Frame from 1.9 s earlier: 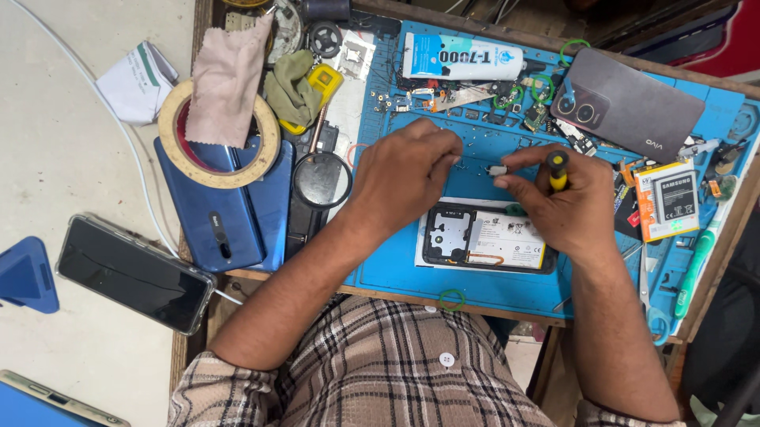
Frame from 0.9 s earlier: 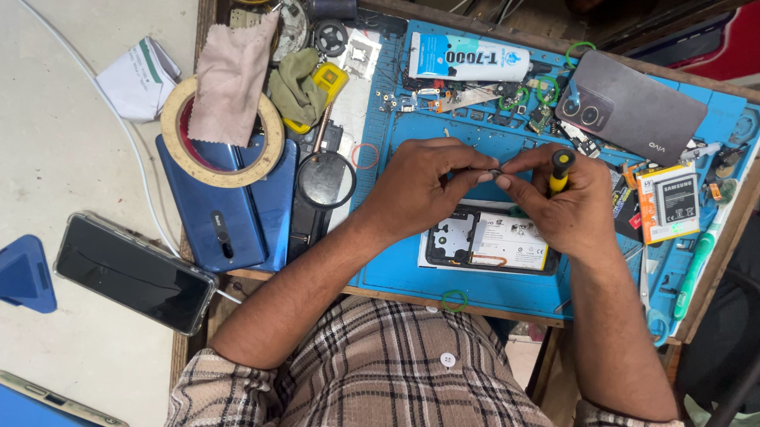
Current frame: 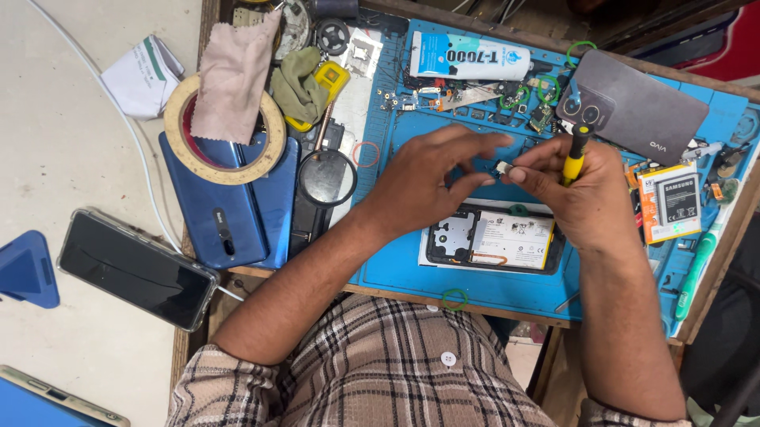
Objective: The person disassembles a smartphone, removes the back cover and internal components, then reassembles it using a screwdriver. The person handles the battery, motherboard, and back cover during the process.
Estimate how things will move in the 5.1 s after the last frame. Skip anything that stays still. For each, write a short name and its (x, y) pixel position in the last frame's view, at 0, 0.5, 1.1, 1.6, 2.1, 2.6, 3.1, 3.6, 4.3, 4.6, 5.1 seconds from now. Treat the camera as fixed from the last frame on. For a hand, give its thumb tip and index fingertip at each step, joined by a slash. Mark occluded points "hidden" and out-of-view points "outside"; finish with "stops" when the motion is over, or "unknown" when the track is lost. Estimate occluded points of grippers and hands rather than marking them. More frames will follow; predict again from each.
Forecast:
yellow and black screwdriver: (572, 166) (573, 168) (559, 188) (570, 183) (590, 171) (561, 186) (638, 177) (605, 159) (601, 202) (592, 198) (588, 204)
small silver and black phone component: (503, 168) (507, 171) (504, 179) (499, 172) (497, 165) (413, 161) (416, 150) stops
left hand: (489, 183)/(504, 148) (497, 179)/(506, 162) (492, 183)/(495, 176) (484, 172)/(489, 171) (485, 161)/(489, 158) (419, 178)/(418, 150) (451, 279)/(475, 199) (463, 266)/(482, 189) (486, 247)/(491, 220) (488, 240)/(487, 223) (483, 234)/(488, 225)
right hand: (513, 174)/(518, 166) (522, 168)/(517, 167) (513, 181)/(513, 170) (515, 180)/(519, 163) (536, 163)/(543, 157) (545, 188)/(541, 173) (597, 167)/(630, 158) (570, 158)/(590, 155) (567, 198)/(671, 186) (559, 200)/(648, 182) (550, 203)/(651, 189)

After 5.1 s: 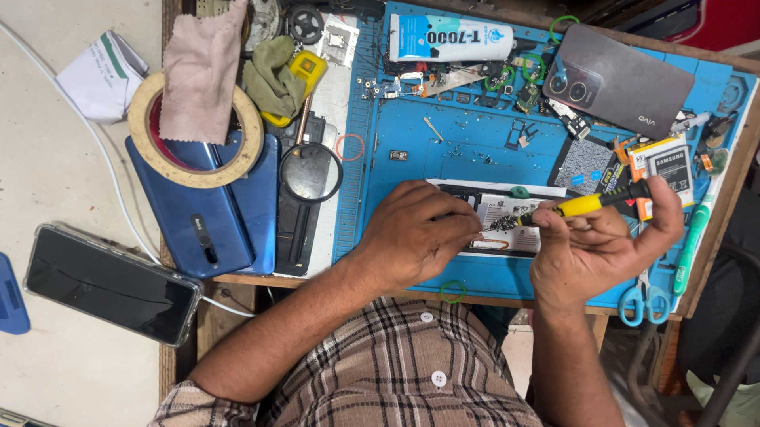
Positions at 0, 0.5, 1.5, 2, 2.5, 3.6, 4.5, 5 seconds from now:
yellow and black screwdriver: (579, 206) (564, 241) (541, 238) (524, 237) (513, 236) (512, 230) (501, 245) (681, 216)
left hand: (471, 239)/(476, 229) (472, 238)/(472, 228) (469, 263)/(472, 173) (469, 261)/(473, 172) (468, 261)/(474, 171) (467, 264)/(474, 168) (467, 269)/(473, 161) (457, 275)/(472, 227)
right hand: (540, 205)/(646, 192) (525, 239)/(640, 246) (504, 241)/(595, 248) (505, 263)/(570, 241) (492, 252)/(555, 227) (491, 254)/(544, 235) (482, 254)/(533, 239) (676, 218)/outside

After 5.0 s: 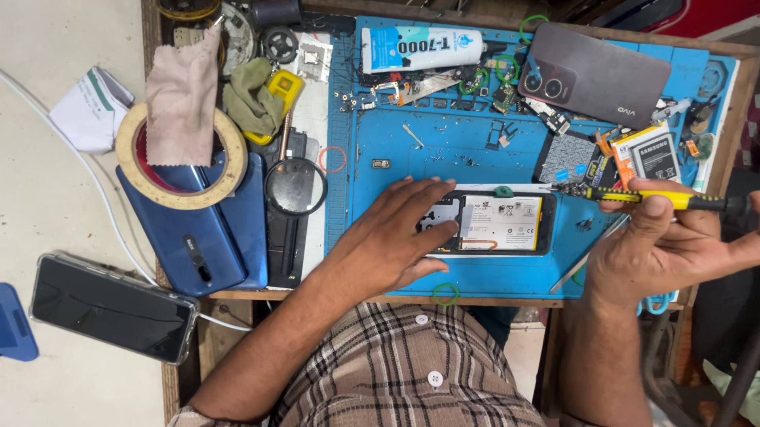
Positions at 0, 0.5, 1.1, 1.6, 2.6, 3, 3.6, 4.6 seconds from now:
yellow and black screwdriver: (657, 199) (564, 167) (572, 172) (556, 183) (541, 205) (525, 225) (523, 208) (495, 197)
left hand: (442, 275)/(452, 227) (447, 272)/(446, 232) (447, 270)/(452, 225) (451, 243)/(447, 202) (442, 228)/(442, 223) (441, 229)/(444, 220) (446, 272)/(442, 167) (445, 267)/(440, 173)
right hand: (651, 202)/(749, 199) (548, 169)/(623, 155) (562, 171)/(640, 157) (557, 182)/(610, 163) (532, 205)/(607, 201) (515, 230)/(593, 226) (508, 216)/(586, 213) (468, 219)/(544, 197)

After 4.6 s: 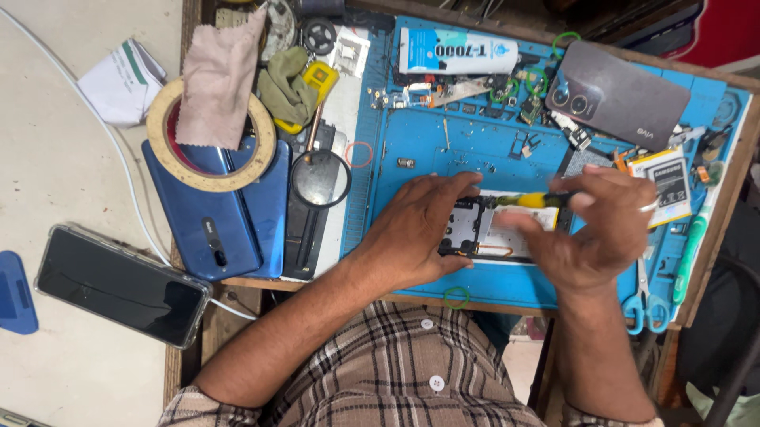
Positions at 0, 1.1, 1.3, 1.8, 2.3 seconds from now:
yellow and black screwdriver: (532, 200) (515, 207) stops
right hand: (502, 220)/(584, 203) (497, 219)/(547, 197) (502, 218)/(559, 193) (497, 217)/(554, 193) (504, 218)/(552, 195)

